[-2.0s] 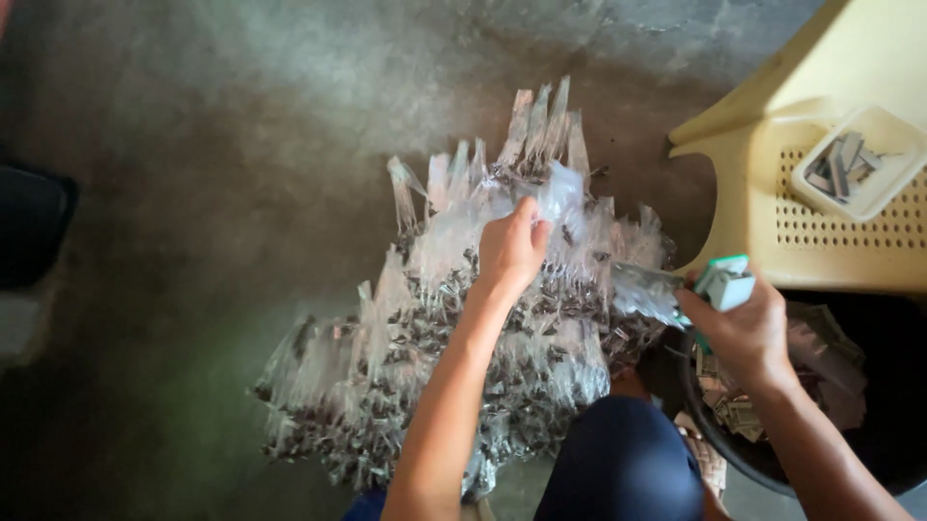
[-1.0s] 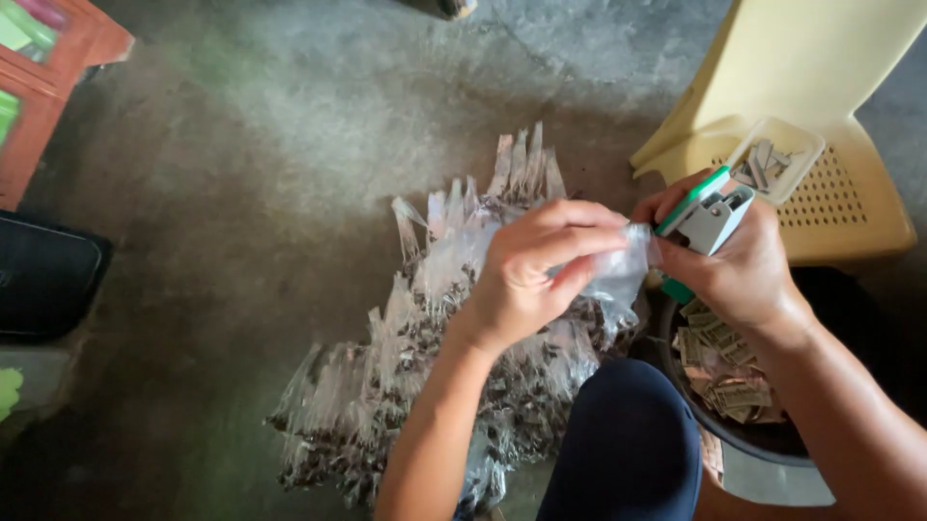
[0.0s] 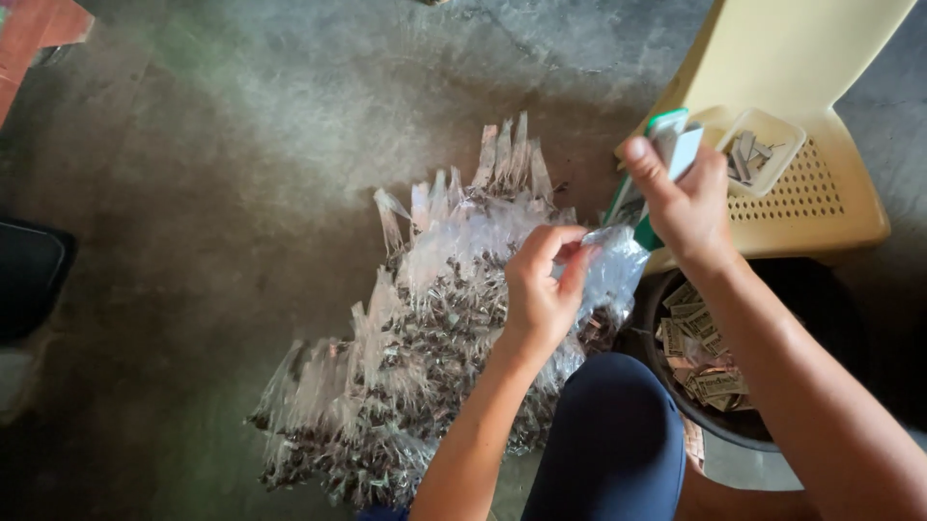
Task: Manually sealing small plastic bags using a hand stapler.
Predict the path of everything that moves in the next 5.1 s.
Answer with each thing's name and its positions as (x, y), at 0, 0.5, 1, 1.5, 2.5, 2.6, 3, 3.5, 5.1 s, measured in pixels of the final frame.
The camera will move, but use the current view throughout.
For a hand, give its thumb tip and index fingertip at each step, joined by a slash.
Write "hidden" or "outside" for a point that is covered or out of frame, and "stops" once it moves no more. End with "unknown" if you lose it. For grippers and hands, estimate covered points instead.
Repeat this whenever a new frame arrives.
green and white stapler: (662, 162) (736, 185) (700, 220) (685, 241) (869, 299) (903, 309) outside (899, 297) hidden
clear plastic bags on a label card: (611, 272) (602, 262) (618, 251) (624, 264) (777, 276) (819, 289) (825, 333) (820, 297) hidden
left hand: (606, 244)/(595, 236) (583, 244)/(574, 234) (600, 246)/(583, 227) (603, 258)/(591, 240) (824, 254)/(757, 144) (840, 329)/(864, 210) (846, 310)/(845, 287) (797, 295)/(774, 264) (689, 384)/(701, 363)
right hand: (618, 134)/(637, 177) (685, 193)/(694, 180) (660, 241)/(672, 220) (658, 252)/(670, 221) (826, 302)/(828, 287) (868, 298)/(867, 290) (887, 309)/(913, 293) (880, 311)/(897, 290) unknown

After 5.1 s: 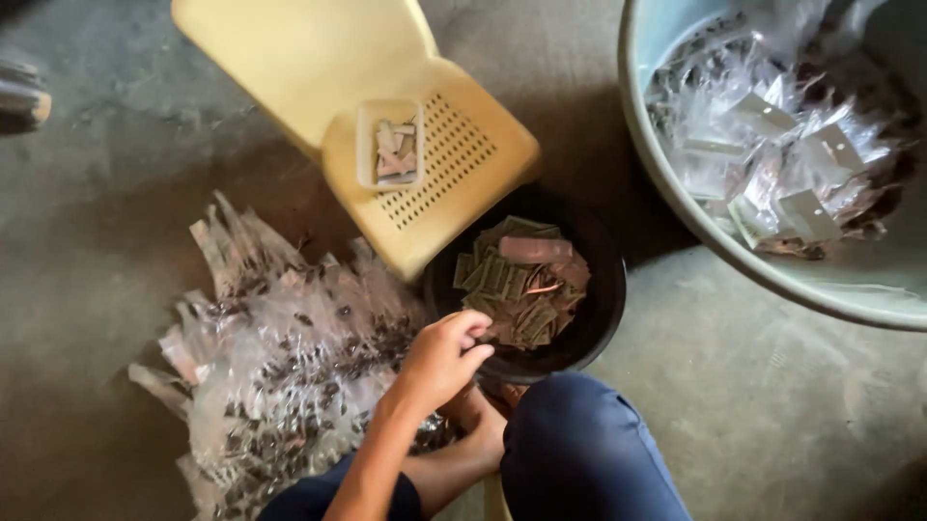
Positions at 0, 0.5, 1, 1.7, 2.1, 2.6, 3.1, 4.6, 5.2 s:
green and white stapler: hidden (715, 136) (589, 216) (509, 253) (501, 190) (443, 230) (426, 239) (285, 257) (256, 298)
clear plastic bags on a label card: hidden hidden hidden (480, 269) (390, 188) (412, 250) (392, 265) (222, 392) (275, 385)
left hand: (492, 354)/(491, 327) (456, 351)/(455, 317) (448, 344)/(442, 309) (478, 325)/(471, 307) (325, 265)/(300, 261) (192, 327)/(191, 324) (286, 351)/(282, 351) (233, 391)/(195, 394) (280, 380)/(246, 378)

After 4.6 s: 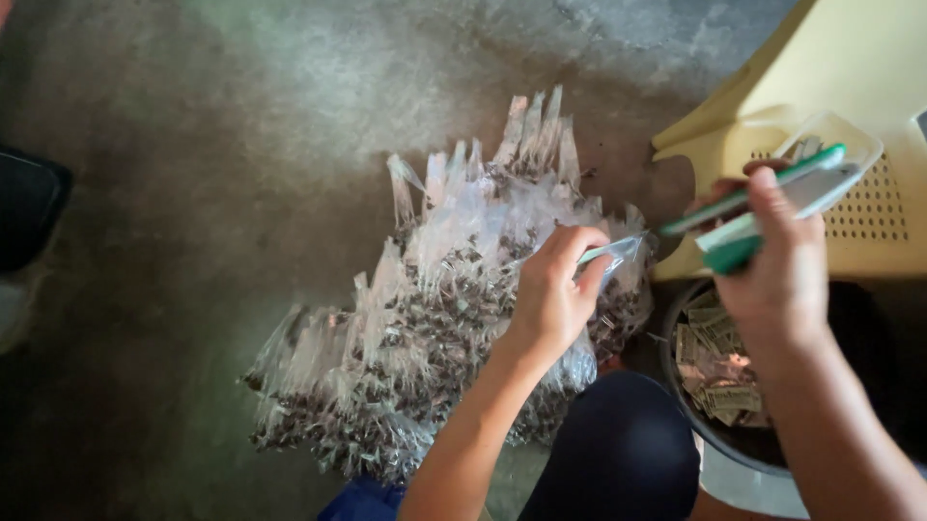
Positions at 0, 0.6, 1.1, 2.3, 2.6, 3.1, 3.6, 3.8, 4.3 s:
green and white stapler: (768, 200) (638, 210) (650, 220) (652, 158) (696, 174) (701, 180) (680, 169) (623, 170) (684, 210)
clear plastic bags on a label card: (611, 258) (608, 284) (586, 247) (564, 206) (594, 219) (602, 234) (593, 251) (595, 267) (597, 235)
left hand: (606, 263)/(605, 244) (607, 283)/(599, 261) (542, 206)/(545, 194) (556, 286)/(531, 252) (593, 237)/(585, 190) (577, 241)/(587, 216) (581, 236)/(575, 227) (592, 251)/(581, 242) (518, 199)/(525, 182)
right hand: (750, 184)/(746, 169) (623, 185)/(635, 218) (622, 233)/(627, 218) (605, 180)/(629, 154) (634, 207)/(650, 169) (634, 209)/(642, 182) (638, 157)/(645, 159) (593, 147)/(616, 190) (651, 219)/(664, 199)

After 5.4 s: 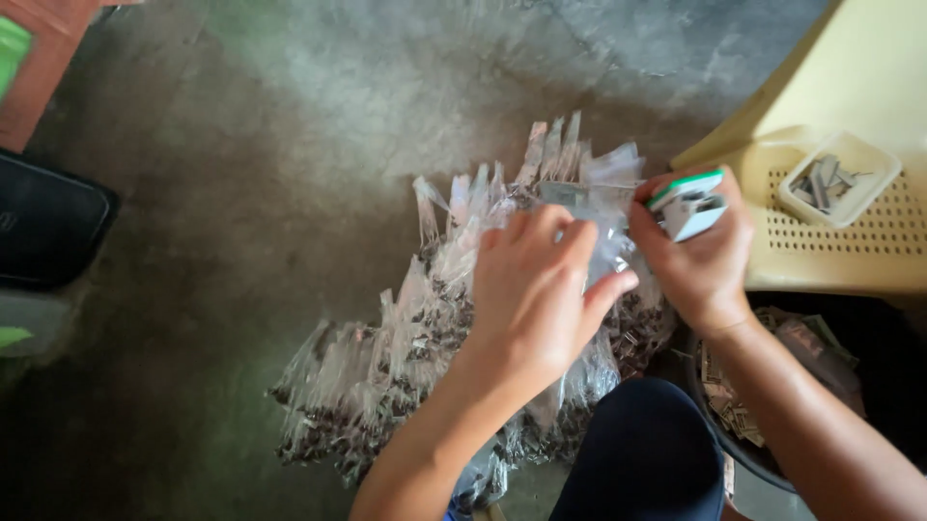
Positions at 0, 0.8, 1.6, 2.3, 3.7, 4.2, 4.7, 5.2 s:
green and white stapler: (687, 205) (753, 217) (693, 187) (760, 229) (841, 208) (817, 242) outside outside
clear plastic bags on a label card: (601, 214) (654, 274) (649, 294) (659, 249) (737, 241) (733, 258) (824, 299) outside
left hand: (621, 264)/(585, 239) (640, 249)/(646, 241) (643, 260)/(634, 245) (645, 242)/(634, 219) (711, 240)/(694, 234) (776, 262)/(766, 171) (798, 332)/(806, 298) (611, 371)/(615, 347)
right hand: (634, 211)/(654, 199) (694, 232)/(705, 207) (646, 153)/(677, 193) (719, 245)/(725, 220) (767, 226)/(794, 218) (775, 237)/(791, 230) (897, 283)/(912, 244) (798, 470)/(830, 453)

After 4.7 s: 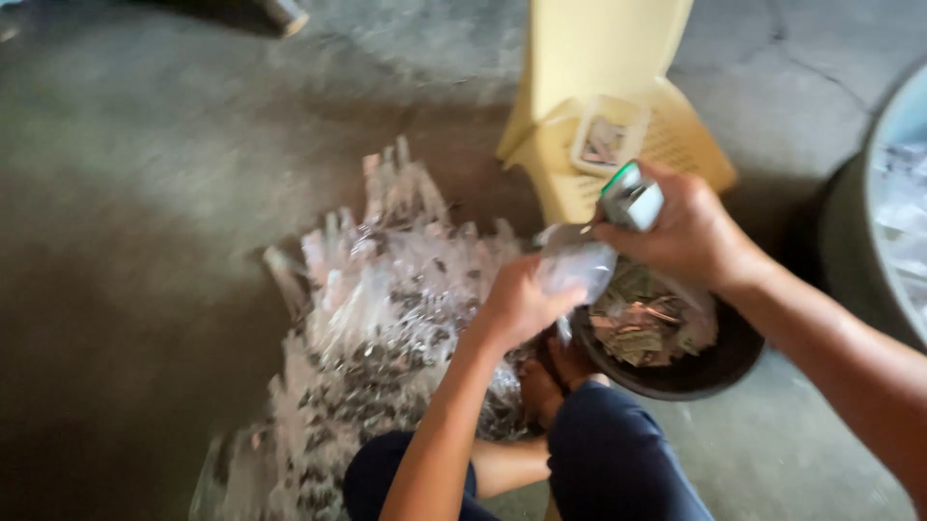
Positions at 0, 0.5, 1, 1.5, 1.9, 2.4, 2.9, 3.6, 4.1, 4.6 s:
green and white stapler: (630, 198) (836, 313) outside (683, 286) (650, 284) (599, 281) (597, 236) (542, 214) (512, 188) (535, 216)
clear plastic bags on a label card: (577, 263) outside outside hidden hidden hidden hidden hidden hidden hidden
clear plastic bags on a label card: hidden hidden hidden hidden hidden (559, 263) (552, 233) (494, 232) (445, 229) (472, 270)
left hand: (572, 295)/(572, 263) (487, 367)/(486, 343) (456, 380)/(455, 360) (485, 385)/(482, 366) (448, 370)/(444, 352) (561, 294)/(554, 275) (436, 211)/(431, 216) (407, 230)/(408, 225) (415, 273)/(365, 233) (455, 270)/(444, 257)
right hand: (610, 236)/(608, 204) (618, 403)/(638, 377) outside (680, 299)/(688, 282) (609, 289)/(618, 264) (588, 296)/(583, 269) (576, 244)/(584, 230) (524, 234)/(526, 215) (476, 223)/(481, 192) (515, 238)/(515, 205)

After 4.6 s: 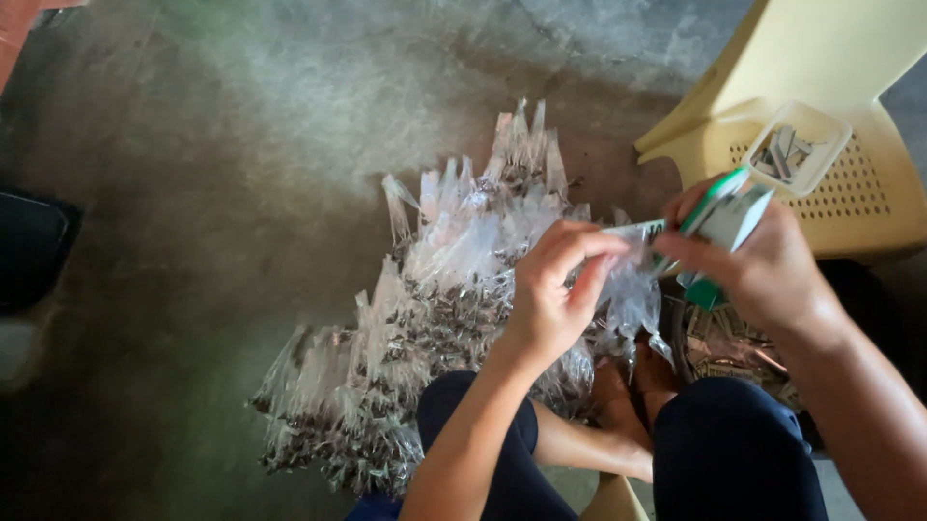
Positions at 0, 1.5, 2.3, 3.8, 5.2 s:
green and white stapler: (723, 224) (714, 224) (710, 199) (695, 210) (720, 203)
clear plastic bags on a label card: (632, 263) (643, 249) (603, 230) stops
left hand: (616, 258)/(616, 242) (472, 259)/(469, 259) (584, 268)/(534, 212) (580, 222)/(577, 218) (599, 232)/(578, 139)
right hand: (689, 242)/(700, 206) (675, 239)/(685, 224) (646, 216)/(677, 182) (664, 224)/(671, 206) (646, 225)/(685, 193)

